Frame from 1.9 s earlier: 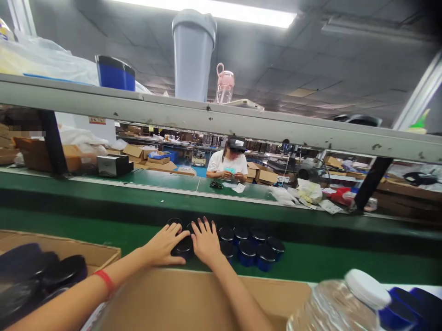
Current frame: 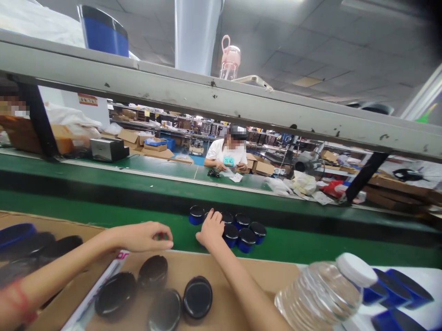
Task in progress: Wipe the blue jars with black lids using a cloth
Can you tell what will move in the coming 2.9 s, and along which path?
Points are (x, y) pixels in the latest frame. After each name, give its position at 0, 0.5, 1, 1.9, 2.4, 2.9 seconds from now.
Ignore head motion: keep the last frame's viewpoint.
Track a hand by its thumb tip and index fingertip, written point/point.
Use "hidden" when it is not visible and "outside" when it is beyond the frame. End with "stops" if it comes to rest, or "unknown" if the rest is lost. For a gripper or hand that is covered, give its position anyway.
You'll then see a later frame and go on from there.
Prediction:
clear plastic water bottle: (323, 294) (323, 294) (323, 294) (338, 286) stops
blue jar with black lid: (197, 215) (193, 213) (180, 271) (175, 272) stops
blue jar with black lid: (213, 230) (203, 224) (205, 263) (201, 267) stops
blue jar with black lid: (231, 235) (231, 235) (231, 235) (221, 231) (212, 233) (205, 236)
blue jar with black lid: (247, 240) (247, 240) (247, 240) (247, 240) (233, 235) (224, 231)
left hand: (172, 245)/(170, 244) (193, 222)/(196, 211) (188, 264)/(191, 253) (220, 226)/(219, 214) (221, 239)/(225, 218) (212, 230)/(213, 214)
right hand: (199, 229)/(206, 215) (196, 228)/(201, 216) (194, 268)/(203, 256) (351, 255)/(354, 242) (222, 254)/(231, 220) (220, 236)/(225, 220)

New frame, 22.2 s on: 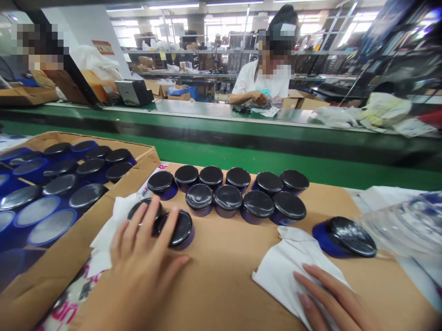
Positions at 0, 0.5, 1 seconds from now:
blue jar with black lid: (175, 229) (210, 267) (262, 324)

